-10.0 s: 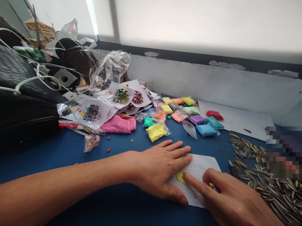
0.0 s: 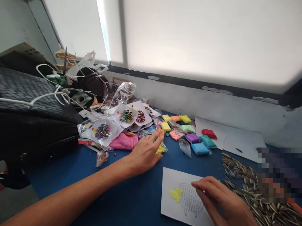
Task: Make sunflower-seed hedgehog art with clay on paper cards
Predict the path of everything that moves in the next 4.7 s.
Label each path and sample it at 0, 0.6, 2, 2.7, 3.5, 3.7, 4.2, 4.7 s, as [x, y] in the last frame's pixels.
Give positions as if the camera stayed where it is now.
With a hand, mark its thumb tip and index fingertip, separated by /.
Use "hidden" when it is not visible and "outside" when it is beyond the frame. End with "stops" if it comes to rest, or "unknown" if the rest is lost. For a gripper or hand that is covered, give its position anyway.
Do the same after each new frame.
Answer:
bag of yellow clay: [160, 149] [175, 153] [166, 158] [162, 161] [166, 161] stops
small yellow clay lump: hidden hidden hidden hidden [188, 159] [183, 163] [180, 158] hidden
left hand: [161, 154]/[167, 140] [174, 150]/[185, 139] [182, 152]/[176, 158] [183, 152]/[172, 163] [183, 155]/[172, 162] [183, 153]/[173, 162] [181, 149]/[173, 157] [183, 153]/[175, 158]
right hand: [197, 190]/[190, 186] [183, 144]/[183, 151] [178, 155]/[181, 168] [175, 160]/[182, 173] [177, 163]/[182, 164] [176, 163]/[176, 169] [177, 157]/[177, 161] [176, 159]/[177, 164]

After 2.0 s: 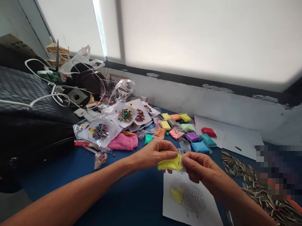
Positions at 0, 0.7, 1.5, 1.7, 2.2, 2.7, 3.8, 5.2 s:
bag of yellow clay: [170, 163] [166, 167] [169, 165] [169, 165] [169, 162] [169, 163] [162, 147] [165, 148]
small yellow clay lump: hidden hidden [190, 159] [185, 164] [181, 159] hidden hidden hidden
left hand: [185, 153]/[178, 159] [186, 154]/[174, 164] [186, 156]/[174, 163] [185, 154]/[174, 162] [183, 150]/[174, 158] [185, 154]/[177, 159] [166, 151]/[172, 141] [169, 154]/[167, 152]
right hand: [181, 156]/[182, 169] [177, 162]/[184, 174] [179, 164]/[183, 165] [178, 164]/[178, 170] [179, 158]/[179, 162] [178, 160]/[178, 165] [180, 135]/[182, 136] [159, 119]/[160, 114]

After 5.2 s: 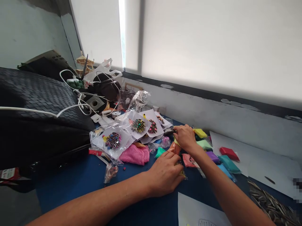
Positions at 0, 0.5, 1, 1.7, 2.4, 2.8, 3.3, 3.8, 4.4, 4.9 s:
bag of black clay: [170, 134] [198, 155] [202, 195] [202, 197] [197, 198] [196, 201] [203, 190] [204, 188] [203, 195] [210, 202]
left hand: [184, 178]/[181, 174] [191, 161]/[186, 157] [216, 212]/[208, 191] [211, 198]/[209, 193] [206, 199]/[204, 195] [207, 199]/[203, 201] [202, 188]/[198, 176] [196, 200]/[194, 204] [202, 199]/[195, 208] [201, 212]/[192, 215]
right hand: [172, 133]/[173, 127] [210, 161]/[208, 155] [215, 203]/[211, 209] [217, 199]/[220, 224] [208, 201]/[206, 218] [206, 206]/[206, 220] [211, 195]/[206, 209] [202, 204]/[201, 218] [203, 205]/[204, 220] [216, 198]/[217, 213]

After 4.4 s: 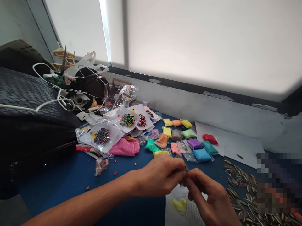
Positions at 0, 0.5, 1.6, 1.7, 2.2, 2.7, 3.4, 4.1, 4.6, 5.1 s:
bag of black clay: [184, 171] [190, 175] [183, 173] [182, 173] [187, 190] [187, 191] [184, 187] [185, 190] stops
left hand: [184, 174]/[178, 182] [182, 183]/[174, 186] [185, 182]/[184, 184] [190, 188]/[191, 180] [196, 212]/[204, 204] [197, 205]/[195, 204] [193, 205]/[191, 198] [194, 210]/[197, 196] [194, 210]/[200, 194] [192, 209]/[196, 194]
right hand: [184, 178]/[185, 190] [195, 172]/[196, 183] [191, 179]/[193, 182] [194, 179]/[193, 176] [199, 198]/[191, 193] [199, 206]/[194, 200] [196, 201]/[193, 191] [202, 196]/[200, 202] [208, 195]/[197, 189] unknown

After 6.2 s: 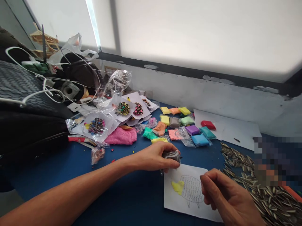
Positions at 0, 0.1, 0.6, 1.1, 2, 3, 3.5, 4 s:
bag of black clay: [171, 156] [171, 156] [170, 154] [170, 152] [171, 154] [171, 154] [171, 154] [183, 168]
left hand: [180, 167]/[180, 160] [180, 167]/[180, 159] [178, 164]/[181, 149] [176, 160]/[182, 145] [166, 176]/[182, 152] [167, 176]/[182, 153] [167, 176]/[182, 153] [188, 173]/[195, 155]
right hand: [199, 177]/[201, 192] [198, 178]/[198, 186] [192, 182]/[188, 180] [191, 184]/[187, 184] [186, 186]/[183, 188] [187, 191]/[177, 182] [197, 191]/[182, 174] [198, 182]/[195, 174]

